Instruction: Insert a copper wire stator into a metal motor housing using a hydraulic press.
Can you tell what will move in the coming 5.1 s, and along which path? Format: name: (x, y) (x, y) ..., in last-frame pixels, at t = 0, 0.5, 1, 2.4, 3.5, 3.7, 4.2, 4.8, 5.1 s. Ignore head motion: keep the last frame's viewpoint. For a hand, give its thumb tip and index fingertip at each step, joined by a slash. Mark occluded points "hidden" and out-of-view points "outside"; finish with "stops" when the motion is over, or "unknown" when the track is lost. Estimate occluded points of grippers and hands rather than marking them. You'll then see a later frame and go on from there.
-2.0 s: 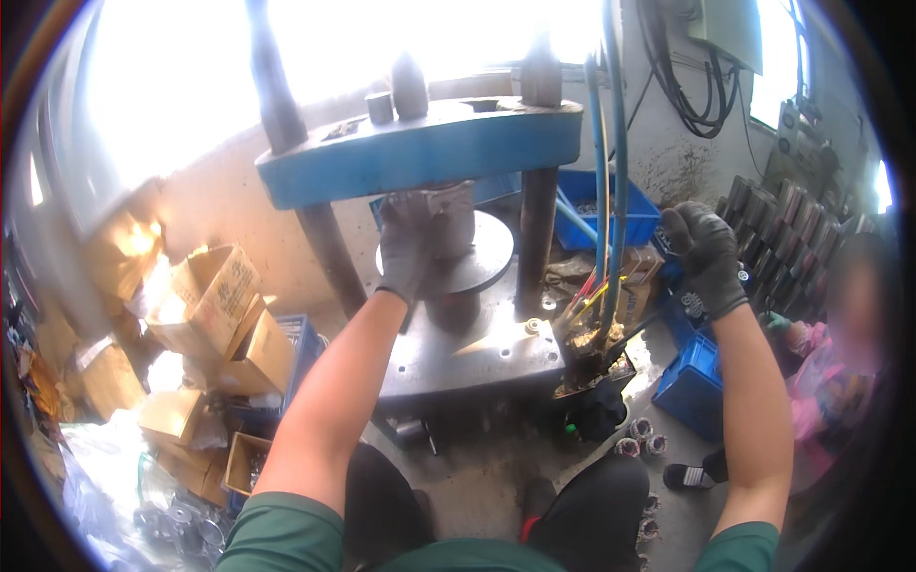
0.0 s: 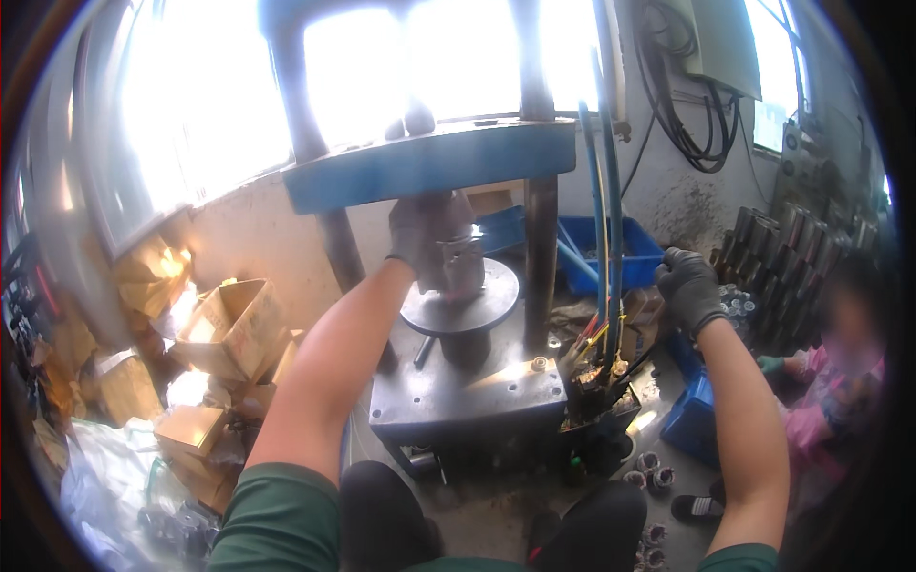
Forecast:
steel cylindrical sleeve: (449, 217) (459, 262) (397, 368) (393, 381) stops
finned aluminum motor housing: (454, 267) (454, 267) (454, 267) (518, 352) hidden hidden hidden hidden hidden
press lever with ball knob: (644, 350) (669, 419) stops
left hand: (448, 198)/(439, 198) (470, 285)/(453, 269) (408, 368)/(399, 372) (467, 406)/(468, 395) (454, 477)/(463, 474) (456, 476)/(466, 473) (437, 476)/(441, 472) (433, 474)/(435, 470) (453, 487)/(458, 476)
right hand: (663, 264)/(667, 266) (674, 289)/(674, 289) (669, 427)/(674, 411) (565, 367)/(547, 366) unknown

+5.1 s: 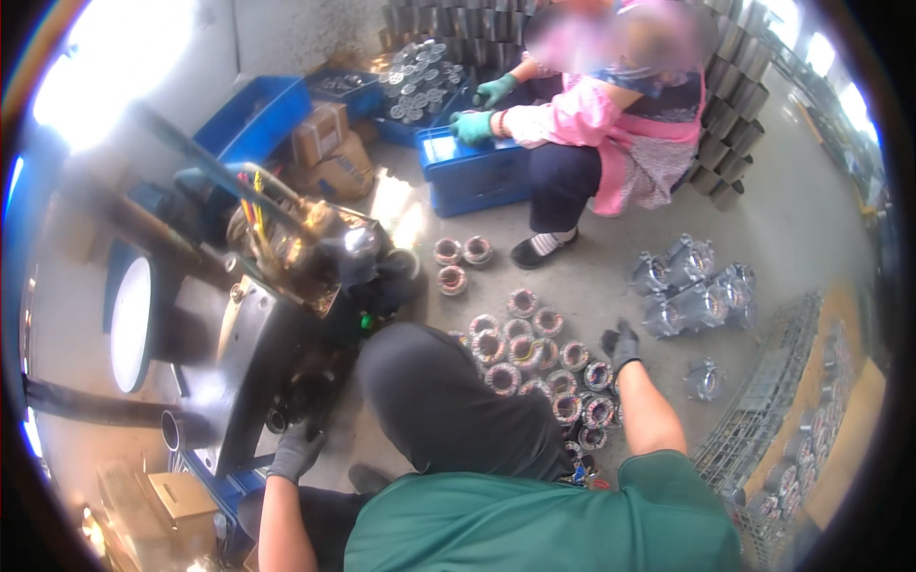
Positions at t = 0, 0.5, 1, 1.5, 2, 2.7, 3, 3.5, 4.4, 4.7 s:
copper wire stator: (452, 280) (452, 280) (452, 280) (485, 268) (447, 282) (323, 311) (183, 396) (155, 405) (169, 372) (168, 374)
left hand: (320, 437)/(314, 424) (333, 434)/(324, 420) (348, 434)/(341, 426) (359, 424)/(354, 413) (350, 434)/(344, 423) (333, 368)/(326, 348) (204, 350)/(248, 315) (185, 377)/(223, 346) (246, 368)/(229, 342) (259, 367)/(208, 347)
right hand: (620, 314)/(612, 321) (478, 302)/(482, 292) (462, 297)/(458, 282) (484, 292)/(484, 269) (463, 294)/(461, 278) (384, 298)/(371, 260) (274, 355)/(250, 312) (224, 366)/(220, 325) (231, 301)/(234, 315) (235, 297)/(236, 314)

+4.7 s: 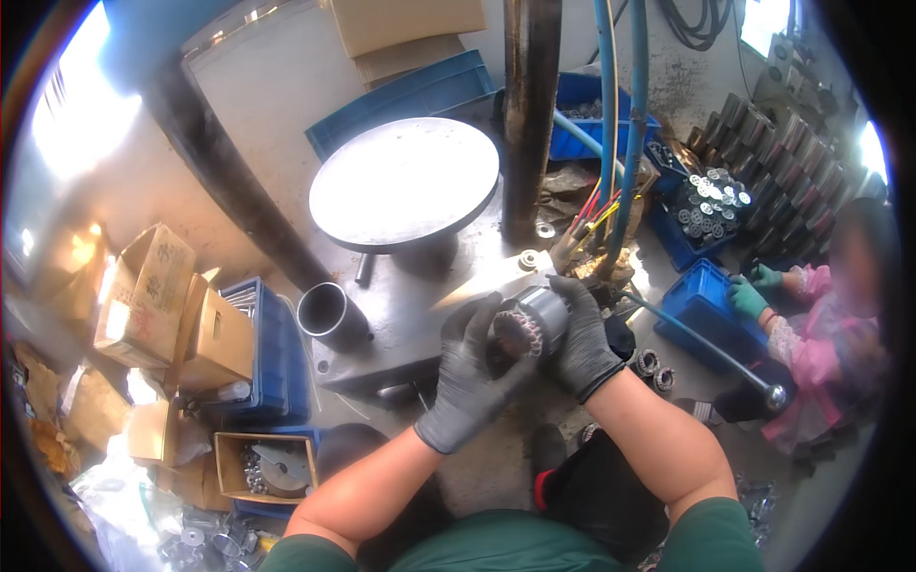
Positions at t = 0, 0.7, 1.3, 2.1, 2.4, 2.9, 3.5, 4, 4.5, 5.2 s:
copper wire stator: (530, 323) (527, 330) (531, 324) (512, 316) (500, 316) (476, 315) (465, 324) (463, 323) (468, 325) (480, 340)
left hand: (524, 355)/(494, 291) (501, 341)/(499, 330) (501, 347)/(498, 338) (466, 332)/(488, 328) (477, 320)/(514, 307) (421, 303)/(469, 293) (449, 316)/(462, 295) (446, 312)/(468, 297) (456, 315)/(471, 298) (440, 307)/(489, 303)
right hand: (557, 275)/(527, 282) (549, 280)/(528, 285) (557, 276)/(528, 282) (509, 274)/(514, 267) (482, 293)/(496, 274) (455, 324)/(474, 280) (443, 341)/(464, 299) (444, 336)/(466, 293) (445, 342)/(478, 280) (458, 359)/(480, 296)

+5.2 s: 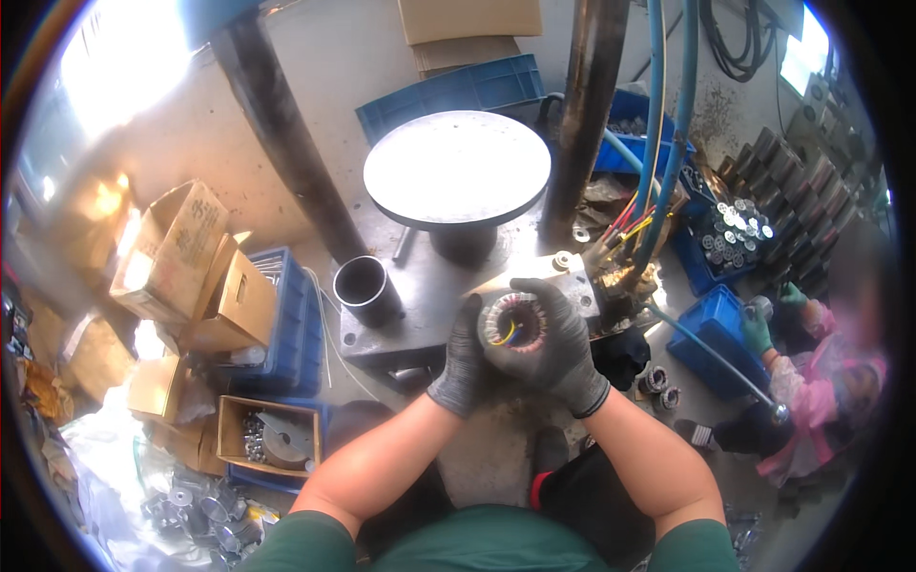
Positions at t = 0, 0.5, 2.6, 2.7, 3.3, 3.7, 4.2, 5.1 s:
copper wire stator: (512, 327) (508, 324) (505, 326) (506, 325) (505, 323) (507, 327) (506, 326) (492, 312)
left hand: (475, 292)/(522, 294) (493, 303)/(516, 296) (472, 290)/(513, 290) (473, 290)/(515, 291) (461, 293)/(513, 293) (464, 295)/(512, 300) (466, 290)/(508, 298) (472, 288)/(502, 281)
right hand: (489, 344)/(519, 285) (488, 346)/(505, 290) (521, 311)/(535, 309) (522, 312)/(536, 309) (539, 309)/(548, 291) (524, 311)/(537, 298) (535, 310)/(537, 299) (555, 301)/(552, 290)

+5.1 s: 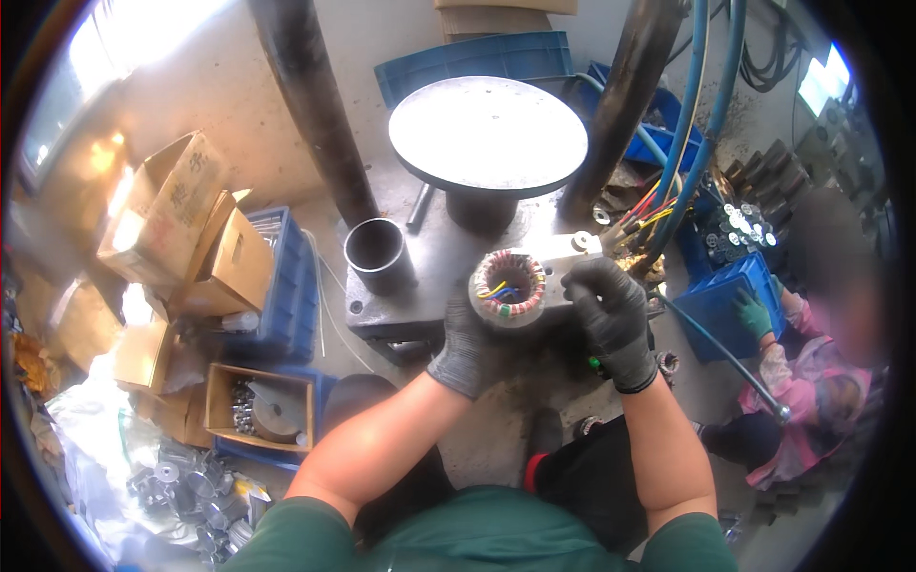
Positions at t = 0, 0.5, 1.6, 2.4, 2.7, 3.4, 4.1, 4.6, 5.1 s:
copper wire stator: (507, 287) (476, 279) (471, 280) (503, 291) (510, 293) stops
thin metal rod tool: hidden hidden hidden (600, 267) (747, 244) (600, 293) (594, 298) (603, 290) (594, 296)
left hand: (486, 261)/(519, 256) (470, 267)/(480, 257) (452, 261)/(472, 258) (477, 267)/(507, 262) (480, 264)/(512, 259) (465, 261)/(515, 261) stops
right hand: (573, 281)/(571, 270) (612, 212)/(613, 201) (647, 173)/(649, 165) (600, 259)/(601, 249) (739, 277)/(734, 252) (591, 297)/(591, 282) (579, 298)/(576, 287) (592, 291)/(590, 279) (577, 298)/(577, 284)

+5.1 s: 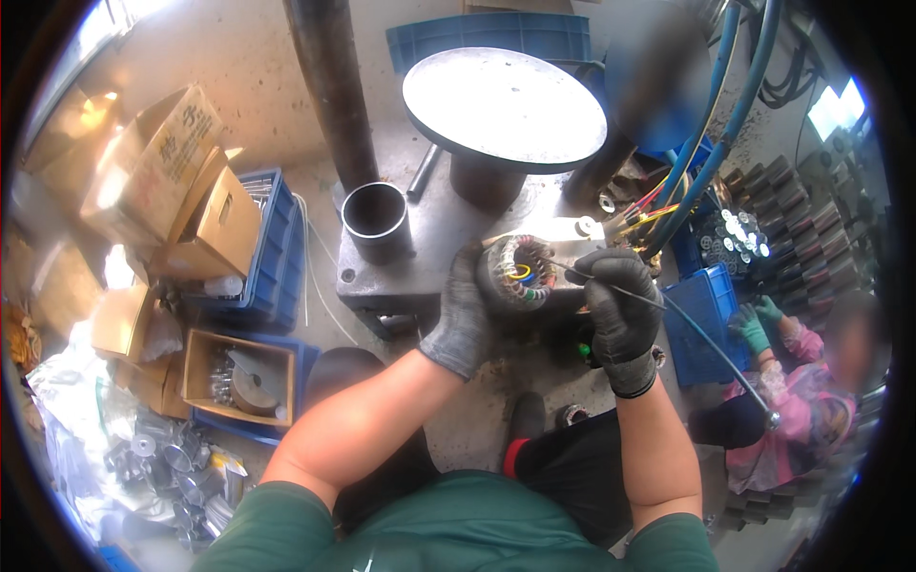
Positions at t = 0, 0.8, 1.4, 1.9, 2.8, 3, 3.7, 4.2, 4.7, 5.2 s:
copper wire stator: (517, 273) (521, 277) (524, 282) (524, 283) (532, 285) (526, 284) (523, 282) (521, 279) (514, 292) (510, 319)
thin metal rod tool: (607, 283) (611, 289) (621, 289) (617, 287) (618, 303) (603, 295) (599, 323) (604, 320) (651, 264) (651, 248)
left hand: (470, 236)/(524, 242) (472, 234)/(527, 244) (483, 234)/(531, 244) (476, 234)/(528, 250) (483, 240)/(534, 250) (482, 240)/(530, 254) (475, 243)/(528, 249) (474, 243)/(528, 252) (473, 240)/(531, 247) (472, 240)/(542, 256)
right hand: (589, 284)/(592, 270) (593, 286)/(591, 277) (612, 291)/(605, 277) (607, 290)/(597, 282) (578, 285)/(582, 281) (564, 287)/(573, 284) (562, 291)/(566, 289) (567, 288)/(572, 282) (633, 251)/(620, 240) (638, 242)/(635, 239)

